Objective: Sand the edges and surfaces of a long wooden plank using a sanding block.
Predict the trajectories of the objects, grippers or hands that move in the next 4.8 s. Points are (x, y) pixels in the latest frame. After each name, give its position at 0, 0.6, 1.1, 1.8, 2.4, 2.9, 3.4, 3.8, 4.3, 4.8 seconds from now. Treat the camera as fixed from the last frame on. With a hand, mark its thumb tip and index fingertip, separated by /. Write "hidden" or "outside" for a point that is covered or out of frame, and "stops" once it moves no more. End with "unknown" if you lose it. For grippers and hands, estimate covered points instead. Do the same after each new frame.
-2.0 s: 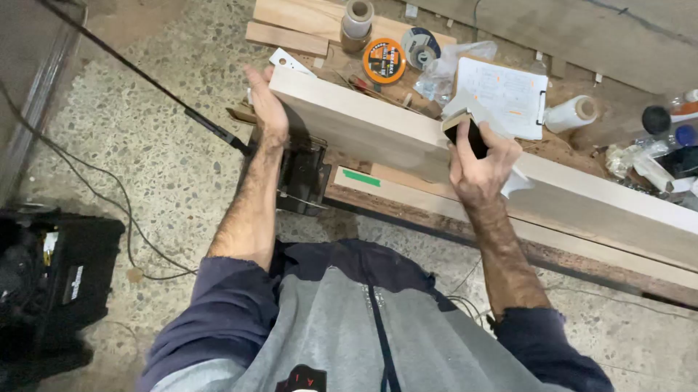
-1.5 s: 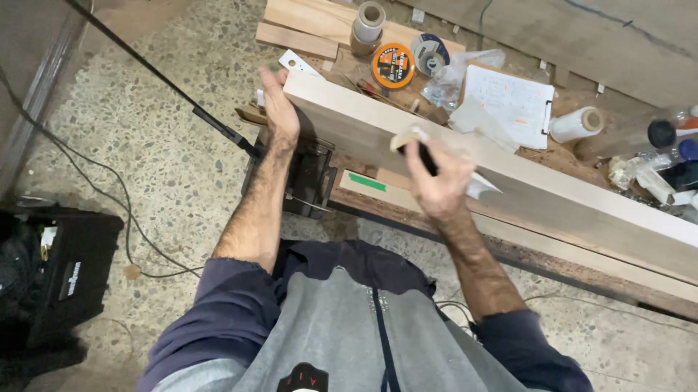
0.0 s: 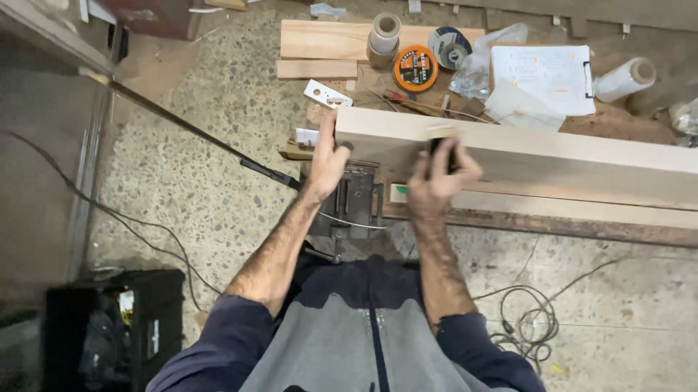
black sanding block with white sandpaper: (443, 150) (408, 154) (409, 144) (333, 146) (363, 151) (390, 135) (321, 134) (479, 167) (350, 150) (345, 139)
left hand: (347, 148)/(339, 108) (337, 145)/(341, 111) (332, 145)/(339, 114) (341, 136)/(337, 118) (334, 146)/(340, 123) (344, 150)/(338, 122) (336, 148)/(339, 129) (347, 153)/(338, 125) (338, 152)/(336, 124) (333, 140)/(336, 112)
right hand: (424, 154)/(449, 136) (390, 153)/(421, 138) (393, 139)/(425, 129) (323, 151)/(336, 133) (353, 157)/(368, 139) (374, 137)/(400, 120) (311, 151)/(315, 128) (461, 158)/(502, 155) (338, 156)/(354, 138) (330, 146)/(344, 126)

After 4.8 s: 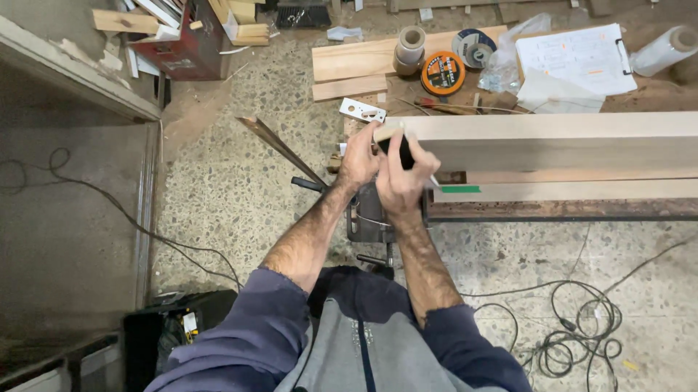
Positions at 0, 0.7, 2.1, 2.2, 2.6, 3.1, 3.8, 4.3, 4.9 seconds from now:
black sanding block with white sandpaper: (397, 147) (423, 158) (448, 154) (464, 158) (468, 158) (484, 160) (443, 154) (540, 168) (559, 273)
left hand: (381, 150)/(381, 123) (392, 159)/(383, 132) (393, 158)/(384, 130) (394, 158)/(383, 130) (393, 159)/(382, 134) (393, 160)/(380, 135) (393, 160)/(384, 133) (391, 157)/(382, 128) (438, 174)/(430, 130)
right hand: (382, 155)/(396, 135) (417, 160)/(416, 146) (445, 156)/(443, 140) (457, 162)/(464, 144) (460, 159)/(460, 143) (470, 162)/(473, 144) (432, 146)/(435, 133) (521, 169)/(549, 151) (540, 271)/(571, 257)

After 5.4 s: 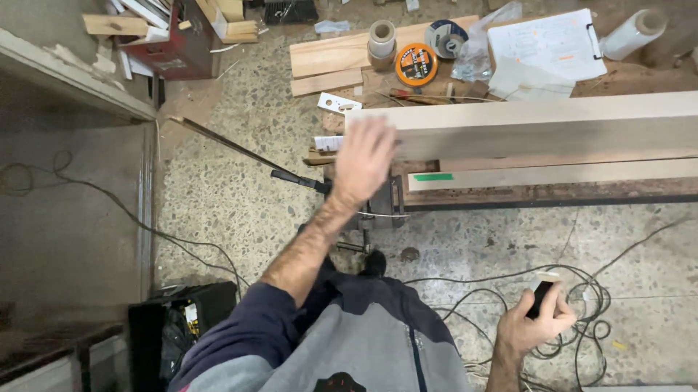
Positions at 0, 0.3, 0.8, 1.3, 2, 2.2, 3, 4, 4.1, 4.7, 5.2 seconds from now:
black sanding block with white sandpaper: (543, 297) (543, 285) (531, 284) (516, 266) (524, 291) (537, 315) (380, 149) (449, 136) (390, 130) (444, 131) (482, 135)
left hand: (397, 148)/(391, 128) (355, 139)/(360, 124) (400, 138)/(405, 127) (350, 143)/(348, 129) (438, 142)/(444, 130) (479, 135)/(487, 127) (358, 85)/(356, 98) (362, 82)/(360, 94) (362, 82)/(358, 98) (409, 81)/(406, 74) (411, 81)/(399, 88)
right hand: (529, 292)/(556, 286) (531, 281)/(560, 270) (517, 281)/(545, 268) (503, 267)/(531, 251) (511, 287)/(540, 274) (522, 309)/(553, 300) (367, 155)/(379, 134) (433, 133)/(448, 122) (392, 129)/(396, 119) (433, 121)/(453, 120) (472, 128)/(490, 124)

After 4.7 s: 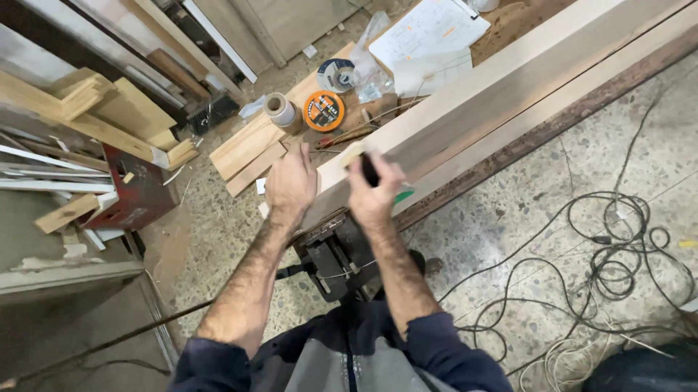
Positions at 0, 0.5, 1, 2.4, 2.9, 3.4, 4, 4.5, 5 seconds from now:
black sanding block with white sandpaper: (366, 168) (403, 151) (432, 133) (409, 141) (440, 129) (465, 116) (481, 110) (484, 99) (494, 93)
left hand: (306, 146)/(303, 139) (306, 145)/(303, 155) (304, 144)/(302, 155) (303, 142)/(300, 154) (301, 141)/(298, 155) (303, 138)/(299, 152) (302, 137)/(299, 153) (343, 110)/(333, 134) (335, 114)/(328, 136)
right hand: (352, 165)/(368, 155) (392, 149)/(404, 138) (412, 131)/(423, 117) (395, 139)/(398, 133) (427, 128)/(432, 116) (448, 117)/(461, 101) (459, 117)/(473, 98) (467, 103)/(476, 84) (480, 99)/(492, 76)

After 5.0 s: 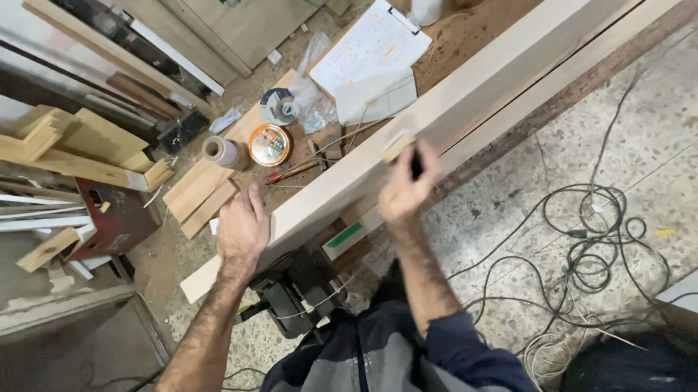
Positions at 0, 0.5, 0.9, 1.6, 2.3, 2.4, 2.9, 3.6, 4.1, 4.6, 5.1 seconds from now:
black sanding block with white sandpaper: (410, 158) (416, 155) (480, 110) (413, 148) (400, 150) (463, 113) (493, 96) (423, 129) (427, 122) (415, 133) (560, 77)
left hand: (256, 185)/(256, 201) (263, 179)/(263, 197) (293, 158)/(291, 180) (292, 156)/(289, 180) (306, 142)/(305, 162) (306, 141)/(304, 164) (307, 142)/(304, 170) (351, 108)/(341, 130) (360, 99)/(350, 116) (358, 102)/(350, 125) (356, 105)/(347, 127)
right hand: (398, 163)/(405, 143) (404, 160)/(408, 142) (454, 120)/(465, 100) (393, 152)/(400, 140) (388, 150)/(388, 143) (452, 114)/(453, 104) (475, 106)/(475, 90) (411, 135)/(409, 127) (420, 130)/(411, 124) (409, 131)/(412, 126) (553, 90)/(584, 66)

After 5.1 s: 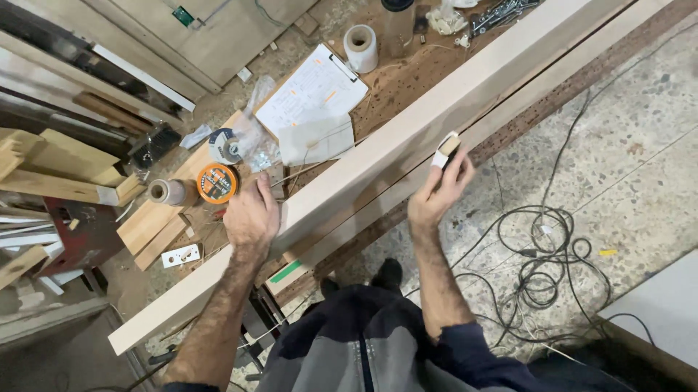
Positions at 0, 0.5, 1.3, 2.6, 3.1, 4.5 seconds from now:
black sanding block with white sandpaper: (446, 155) (505, 291) (588, 263) (481, 313) (484, 328) (362, 168)
left hand: (265, 175)/(264, 189) (348, 192)/(339, 148) (366, 175)/(352, 125) (271, 246)/(250, 198) (329, 212)/(317, 167) (331, 109)/(334, 99)
right hand: (440, 165)/(466, 146) (504, 291)/(526, 275) (604, 250)/(609, 229) (488, 302)/(501, 279) (490, 326)/(512, 304) (360, 172)/(358, 159)

